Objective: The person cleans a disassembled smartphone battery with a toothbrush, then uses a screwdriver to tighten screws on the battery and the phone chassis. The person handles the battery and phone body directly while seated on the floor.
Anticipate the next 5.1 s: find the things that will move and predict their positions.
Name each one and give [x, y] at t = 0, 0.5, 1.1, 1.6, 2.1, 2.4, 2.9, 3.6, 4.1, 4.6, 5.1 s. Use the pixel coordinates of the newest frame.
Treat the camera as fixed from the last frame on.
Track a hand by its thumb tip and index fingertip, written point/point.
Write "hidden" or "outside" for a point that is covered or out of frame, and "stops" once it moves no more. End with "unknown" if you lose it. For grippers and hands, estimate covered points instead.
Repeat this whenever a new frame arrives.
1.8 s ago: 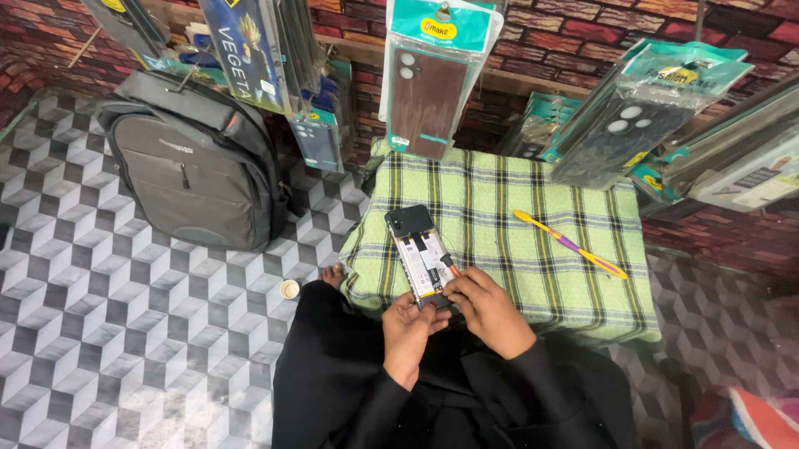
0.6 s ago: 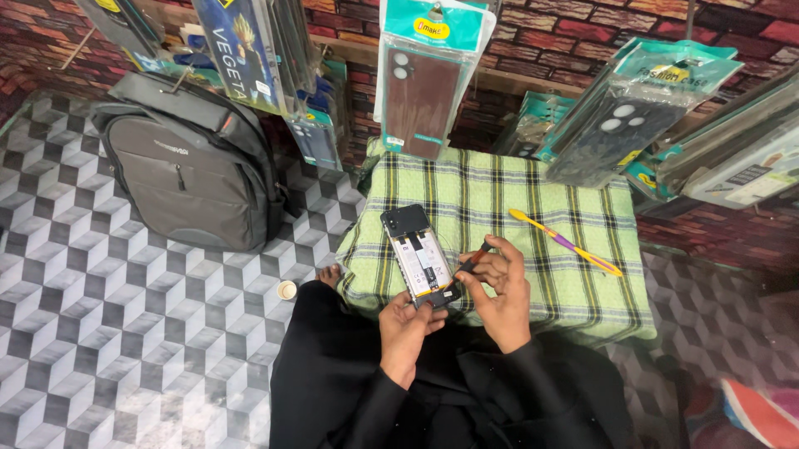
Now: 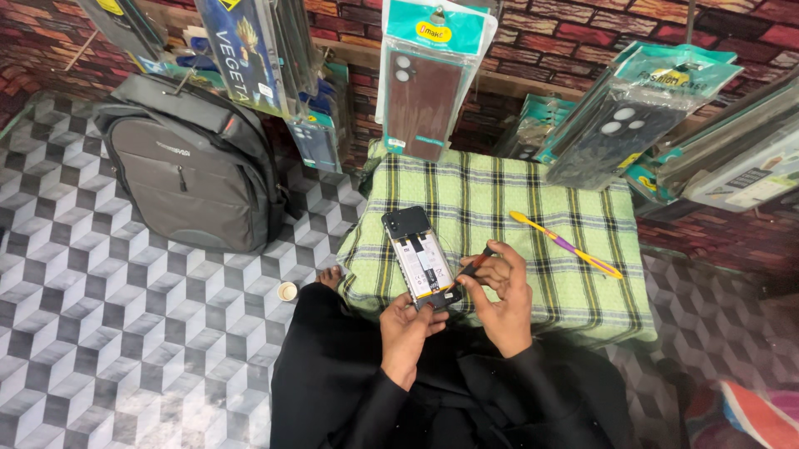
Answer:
small red and black screwdriver: [474, 264] [461, 269] [463, 269] [450, 285] [453, 279] [454, 272] [460, 265] [441, 268] [466, 254] [457, 257] [560, 244]
left hand: [429, 303]/[430, 292] [429, 303]/[429, 292] [424, 302]/[424, 291] [422, 303]/[423, 292] [423, 304]/[423, 291] [422, 303]/[423, 291] [411, 299]/[425, 290] [410, 301]/[420, 291] [411, 302]/[418, 290] [413, 300]/[419, 290] [418, 294]/[425, 292]
right hand: [465, 278]/[492, 241] [460, 282]/[475, 246] [462, 283]/[477, 257] [458, 279]/[470, 267] [440, 287]/[458, 259] [443, 286]/[464, 251] [458, 282]/[475, 251] [438, 286]/[453, 252] [447, 274]/[484, 232] [441, 276]/[473, 235] [540, 255]/[586, 231]

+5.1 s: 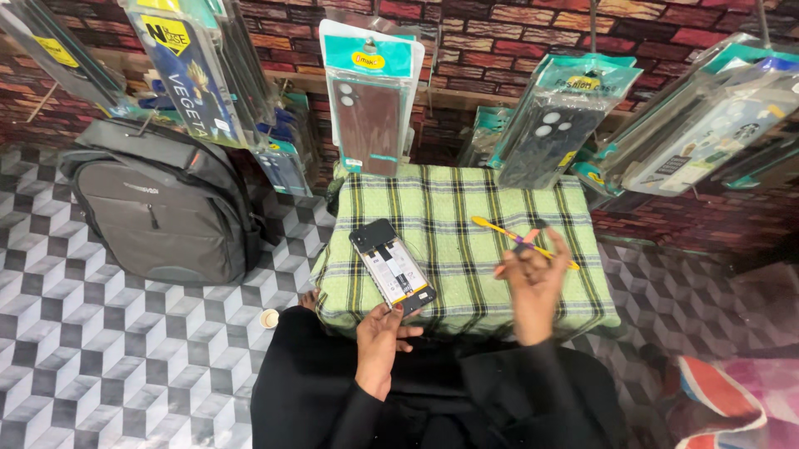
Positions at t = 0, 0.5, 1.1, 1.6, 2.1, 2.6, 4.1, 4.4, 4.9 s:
small red and black screwdriver: [526, 243] [569, 267] [521, 274] [474, 266] [436, 267] [434, 268] stops
left hand: [397, 307]/[405, 304] [408, 309]/[411, 314] [408, 320]/[413, 315] [386, 307]/[379, 298] [387, 310]/[388, 297] [402, 308]/[399, 299] [411, 309]/[405, 301] [408, 309]/[398, 295] [406, 308]/[396, 292]
right hand: [508, 256]/[548, 228] [557, 272]/[588, 251] [520, 281]/[520, 264] [469, 279]/[507, 239] [426, 278]/[449, 244] [428, 277]/[448, 243] [431, 280]/[443, 261] [431, 283]/[442, 266] [433, 279]/[444, 259]

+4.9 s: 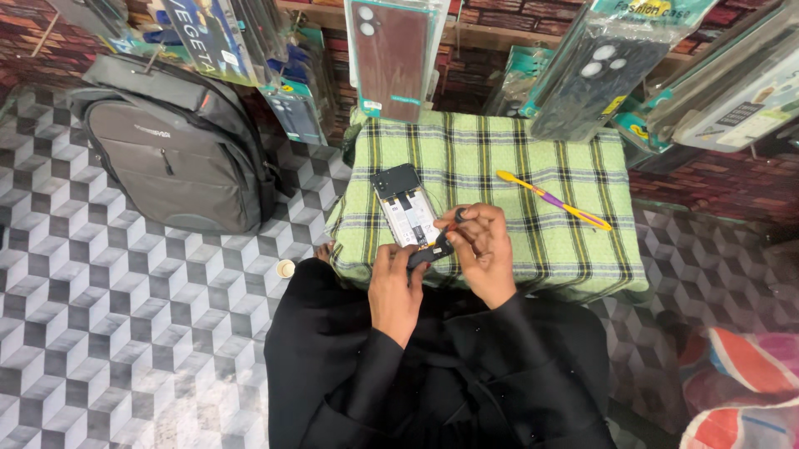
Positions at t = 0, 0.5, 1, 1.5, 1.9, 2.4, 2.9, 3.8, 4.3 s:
small red and black screwdriver: [449, 227] [449, 231] [449, 232] [446, 233] [458, 219] [477, 238] [481, 256] [482, 264] [528, 231]
black plastic phone bottom cover: [432, 253] [432, 253] [432, 253] [432, 253] [432, 253] [432, 253] [431, 254] [433, 252] [484, 215]
right hand: [451, 236]/[464, 216] [439, 242]/[463, 222] [439, 251]/[468, 219] [442, 249]/[459, 223] [454, 233]/[482, 194] [453, 247]/[455, 242] [459, 245]/[454, 246] [454, 249]/[450, 245] [503, 221]/[501, 212]

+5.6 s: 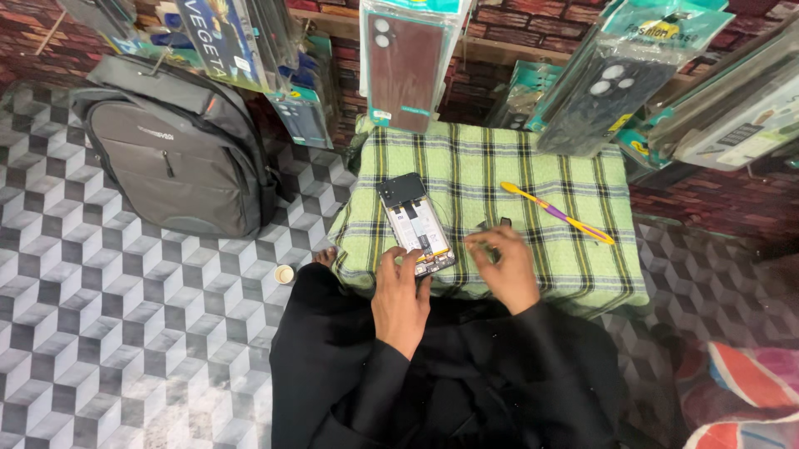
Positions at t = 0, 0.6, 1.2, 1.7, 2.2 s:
small red and black screwdriver: [491, 249] [474, 254] [476, 253] [485, 224] [466, 246]
left hand: [426, 280]/[417, 253] [426, 277]/[428, 264] [426, 277]/[425, 259] [426, 277]/[421, 259] [417, 265]/[409, 245]
right hand: [472, 248]/[469, 239] [449, 256]/[448, 250] [455, 251]/[451, 247] [462, 240]/[462, 228] [451, 253]/[447, 233]

